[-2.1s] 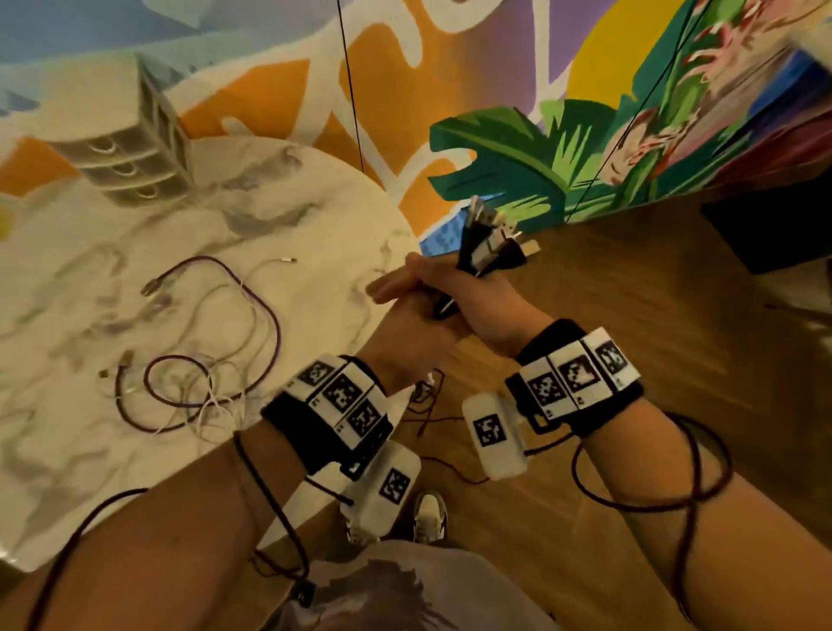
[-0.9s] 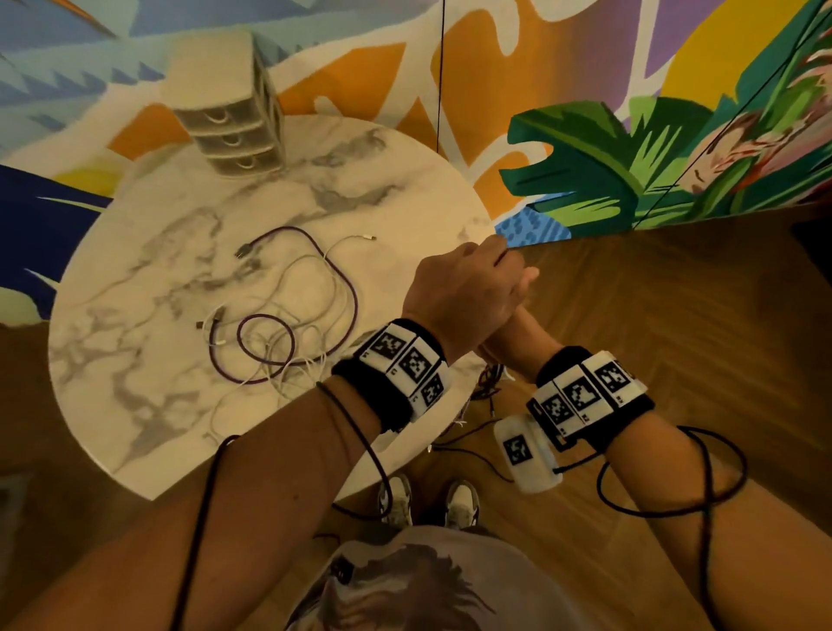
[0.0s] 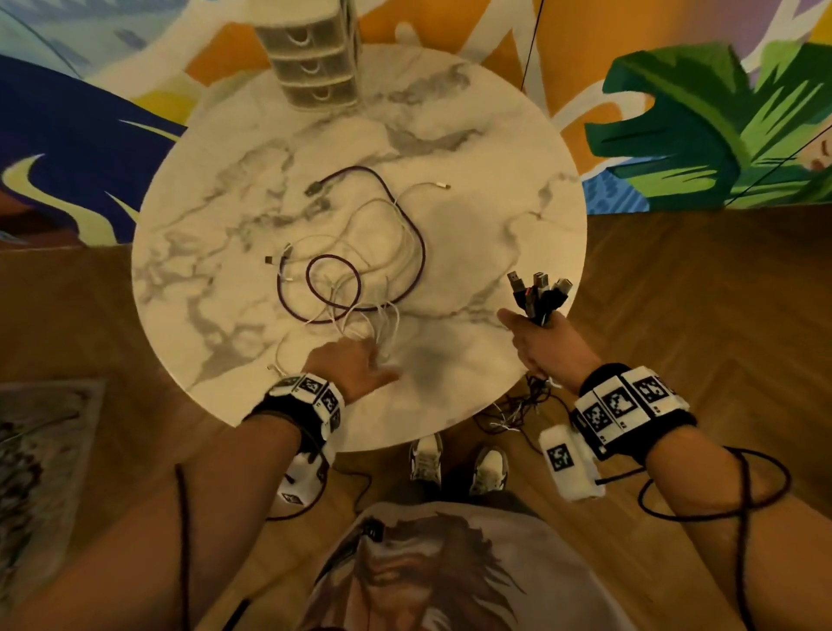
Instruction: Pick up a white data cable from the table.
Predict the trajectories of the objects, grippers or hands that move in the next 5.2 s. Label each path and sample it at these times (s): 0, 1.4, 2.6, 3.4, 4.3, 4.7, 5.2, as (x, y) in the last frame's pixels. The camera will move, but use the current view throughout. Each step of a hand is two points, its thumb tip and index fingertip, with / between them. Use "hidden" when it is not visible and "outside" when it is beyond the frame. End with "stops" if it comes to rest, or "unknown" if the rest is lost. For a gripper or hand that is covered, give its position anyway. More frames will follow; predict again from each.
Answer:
bundle of black and white cables: (537, 302) (513, 292) (466, 197) (550, 204) (683, 231) (651, 210) (645, 216)
white data cable: (358, 319) (420, 317) (420, 249) (447, 216) (514, 277) (579, 210) (554, 329)
left hand: (399, 367)/(371, 361) (387, 372)/(376, 374) (395, 230)/(384, 228) (482, 162)/(510, 194) (506, 246)/(513, 251) (592, 210)/(582, 195) (626, 196)/(643, 166)
right hand: (499, 309)/(526, 335) (481, 308)/(492, 331) (431, 207)/(432, 233) (505, 217)/(514, 245) (624, 231)/(594, 261) (600, 205)/(581, 265) (581, 226)/(582, 259)

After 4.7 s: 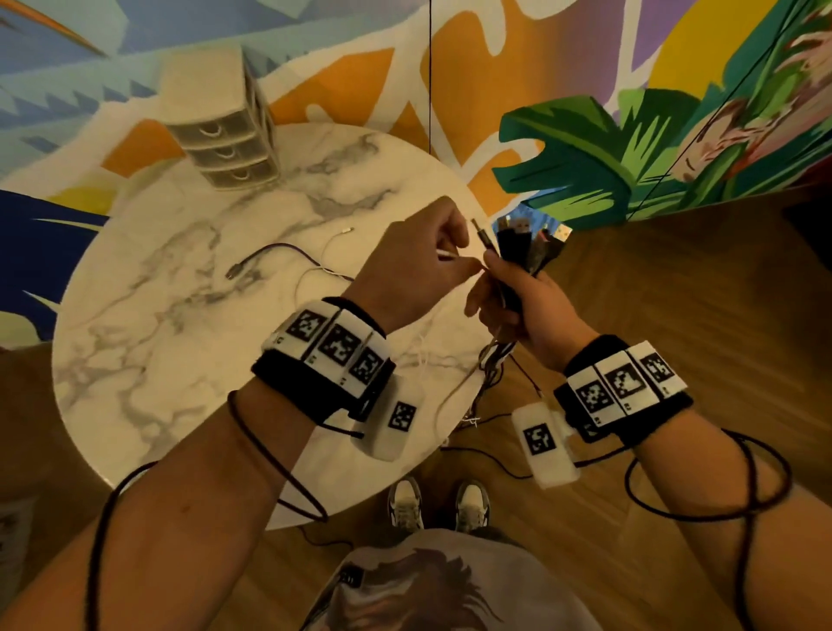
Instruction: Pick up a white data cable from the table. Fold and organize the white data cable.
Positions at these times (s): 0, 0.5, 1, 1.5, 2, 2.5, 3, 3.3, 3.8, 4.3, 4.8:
bundle of black and white cables: (520, 254) (518, 258) (588, 225) (616, 208) (481, 242) (597, 203) (428, 231) (454, 216) (493, 189) (555, 143) (573, 124)
white data cable: (465, 260) (466, 366) (462, 342) (444, 318) (435, 303) (414, 242) (405, 339) (399, 271) (394, 242) (427, 249) (446, 231)
white data cable: (312, 271) (312, 271) (312, 271) (312, 271) (312, 271) (305, 281) (239, 321) (298, 262) stops
purple cable: (286, 247) (286, 247) (286, 247) (286, 247) (286, 247) (314, 280) (262, 260) (335, 320) (319, 265) stops
left hand: (474, 259)/(463, 248) (496, 246)/(504, 219) (396, 420)/(426, 402) (363, 323)/(353, 333) (428, 335)/(423, 351) (303, 309)/(299, 318) (384, 265)/(379, 271) (372, 310)/(370, 320) (313, 315)/(308, 264) (303, 338)/(298, 333) (436, 282)/(434, 290)
right hand: (480, 254)/(476, 307) (472, 272)/(476, 301) (558, 208)/(546, 253) (571, 197)/(575, 218) (446, 253)/(431, 280) (562, 183)/(526, 209) (394, 237)/(396, 268) (418, 226)/(403, 245) (450, 189)/(427, 221) (509, 139)/(479, 187) (526, 119)/(492, 170)

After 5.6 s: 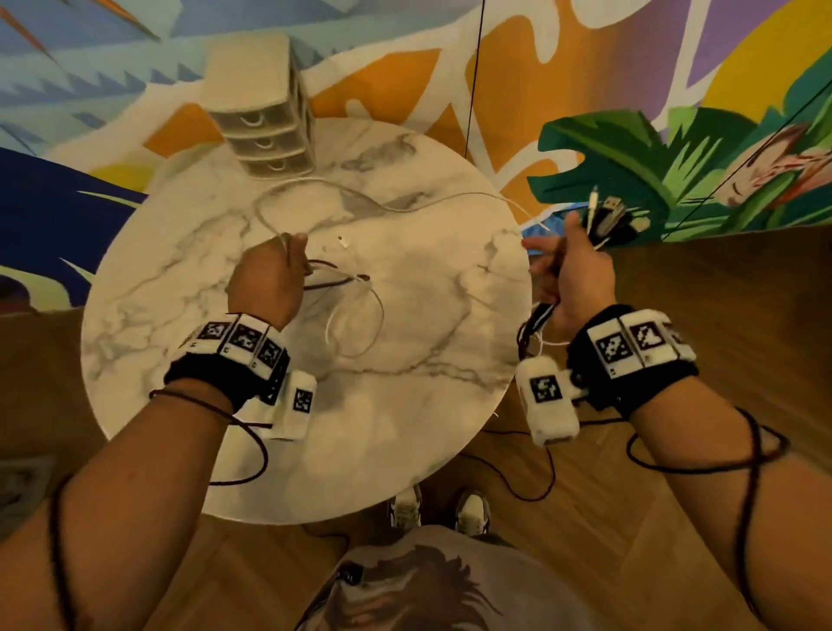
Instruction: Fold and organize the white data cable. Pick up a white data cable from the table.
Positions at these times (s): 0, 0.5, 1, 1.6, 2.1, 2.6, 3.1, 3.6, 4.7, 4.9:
bundle of black and white cables: (606, 226) (433, 258) (544, 210) (545, 193) (572, 227) (464, 245) (584, 170) (607, 198) outside outside
white data cable: (403, 209) (430, 360) (424, 254) (425, 269) (420, 164) (447, 357) (401, 260) (425, 292) (632, 404) (614, 477)
white data cable: (358, 325) (327, 321) (327, 321) (327, 321) (320, 343) (421, 368) (378, 358) stops
purple cable: (331, 277) (316, 296) (324, 318) (308, 309) (332, 278) (420, 357) (377, 355) stops
left hand: (300, 232)/(304, 267) (401, 301)/(390, 304) (267, 315)/(274, 305) (434, 338)/(429, 325) (312, 260)/(325, 276) (416, 292)/(413, 294) (286, 331)/(283, 339) (292, 294)/(299, 292) (601, 420)/(591, 448) (522, 445)/(517, 454)
right hand: (570, 213)/(523, 245) (409, 269)/(403, 302) (506, 208)/(480, 234) (504, 193)/(485, 223) (537, 215)/(501, 252) (431, 252)/(425, 296) (543, 163)/(505, 197) (567, 183)/(532, 208) outside/(786, 355) outside/(819, 353)

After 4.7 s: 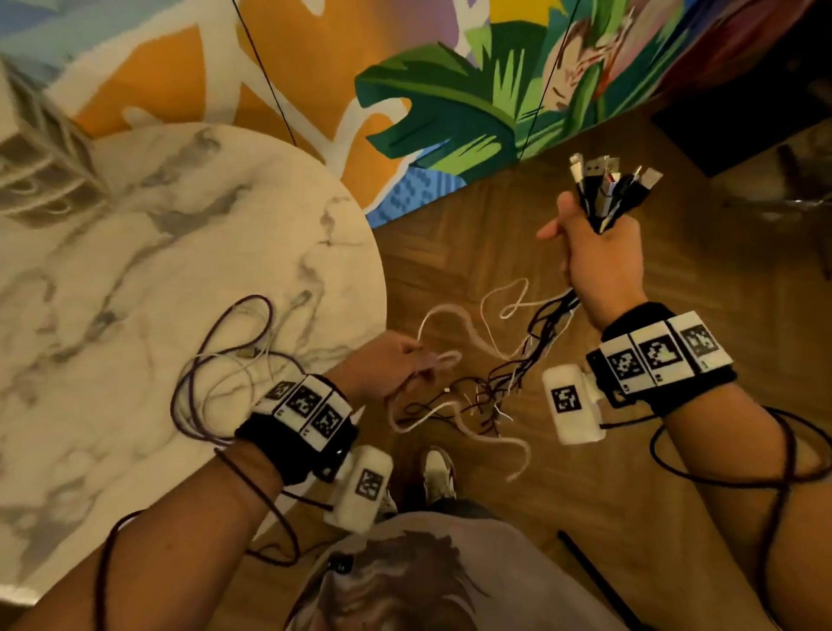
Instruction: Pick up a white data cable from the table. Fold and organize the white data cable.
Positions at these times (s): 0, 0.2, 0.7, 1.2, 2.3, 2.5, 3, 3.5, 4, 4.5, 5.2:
bundle of black and white cables: (605, 199) (630, 187) (598, 125) (470, 85) hidden hidden (472, 203) (444, 220) (422, 196) (403, 330) (429, 252)
white data cable: (449, 325) (465, 394) (349, 436) hidden hidden hidden hidden hidden hidden hidden hidden
left hand: (438, 349)/(434, 378) (400, 397)/(401, 407) (566, 244)/(558, 195) (482, 138)/(450, 160) unknown
right hand: (565, 189)/(543, 235) (588, 178)/(564, 224) (535, 127)/(533, 179) (415, 284)/(440, 286) unknown

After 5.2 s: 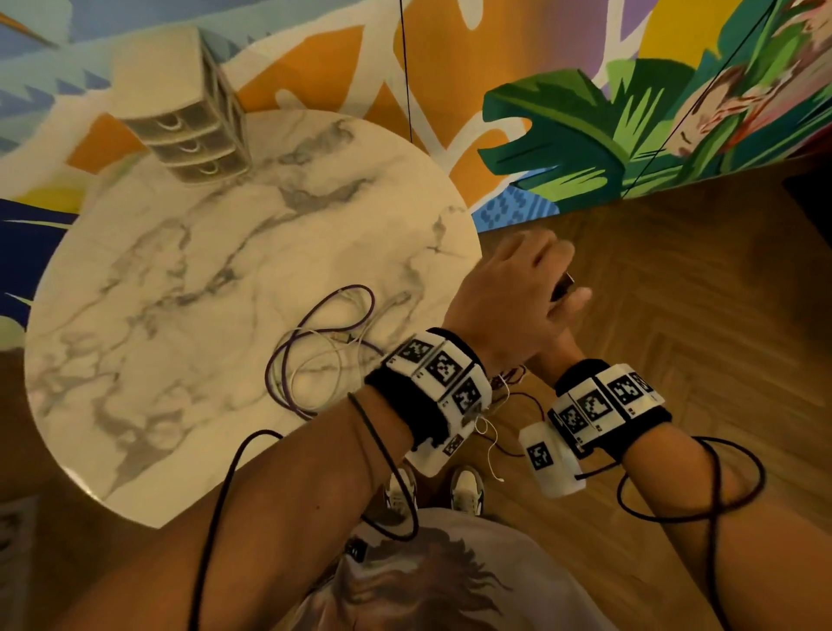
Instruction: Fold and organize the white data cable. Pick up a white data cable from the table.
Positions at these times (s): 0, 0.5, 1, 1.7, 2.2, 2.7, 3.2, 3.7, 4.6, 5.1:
bundle of black and white cables: (559, 286) (504, 330) (454, 325) (450, 320) (442, 312) (444, 309) (491, 323) (411, 281) (510, 231) (539, 224)
white data cable: (318, 358) (323, 345) (339, 350) (382, 323) (394, 387) (389, 392) (342, 382) (380, 362) (361, 321) (378, 297)
left hand: (580, 284)/(564, 257) (375, 382)/(355, 377) (400, 400)/(384, 392) (379, 286)/(390, 287) (410, 297)/(420, 296) (422, 297)/(425, 288) (382, 405)/(380, 417) (343, 299)/(330, 306) (278, 369)/(278, 347) (323, 339)/(325, 346)
right hand: (502, 316)/(490, 304) (461, 327)/(460, 342) (421, 326)/(406, 352) (414, 332)/(415, 358) (405, 323)/(403, 351) (408, 321)/(414, 345) (520, 234)/(517, 277) (371, 286)/(366, 317) (465, 226)/(444, 258) (492, 212)/(464, 242)

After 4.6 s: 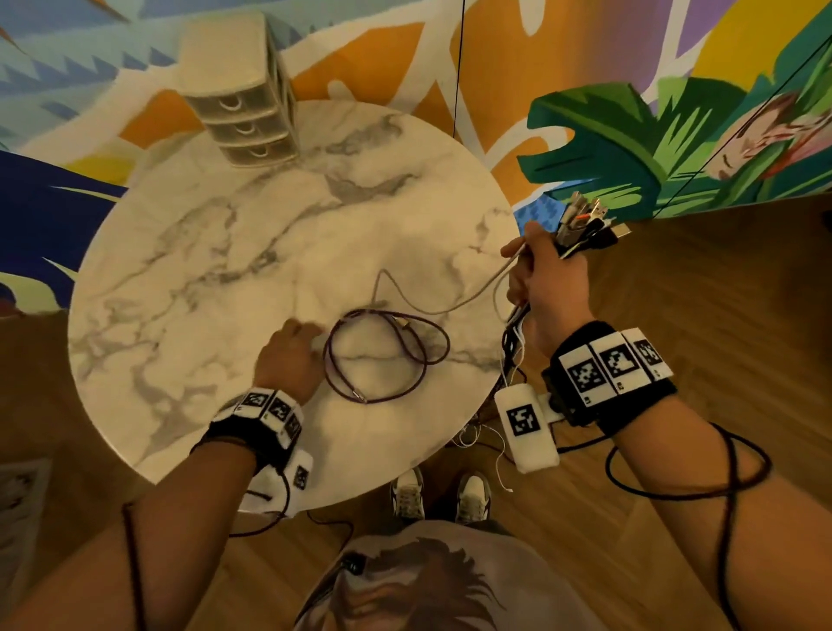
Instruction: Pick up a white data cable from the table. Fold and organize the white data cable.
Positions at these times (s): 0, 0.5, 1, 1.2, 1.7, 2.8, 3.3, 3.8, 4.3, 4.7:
bundle of black and white cables: (578, 234) (612, 229) (510, 260) (572, 239) (665, 287) (724, 217) (697, 241) hidden hidden hidden
white data cable: (422, 310) (444, 288) (457, 296) (445, 272) (571, 363) hidden hidden hidden hidden hidden
left hand: (320, 353)/(319, 331) (364, 327)/(364, 335) (448, 302)/(441, 304) (384, 283)/(380, 291) (538, 403)/(534, 370) (715, 253)/(705, 284) (782, 238)/(697, 225) unknown
right hand: (531, 226)/(508, 256) (562, 214)/(532, 241) (468, 260)/(442, 288) (525, 229)/(491, 258) (612, 277)/(580, 309) (674, 256)/(621, 278) (572, 371)/(577, 386) unknown

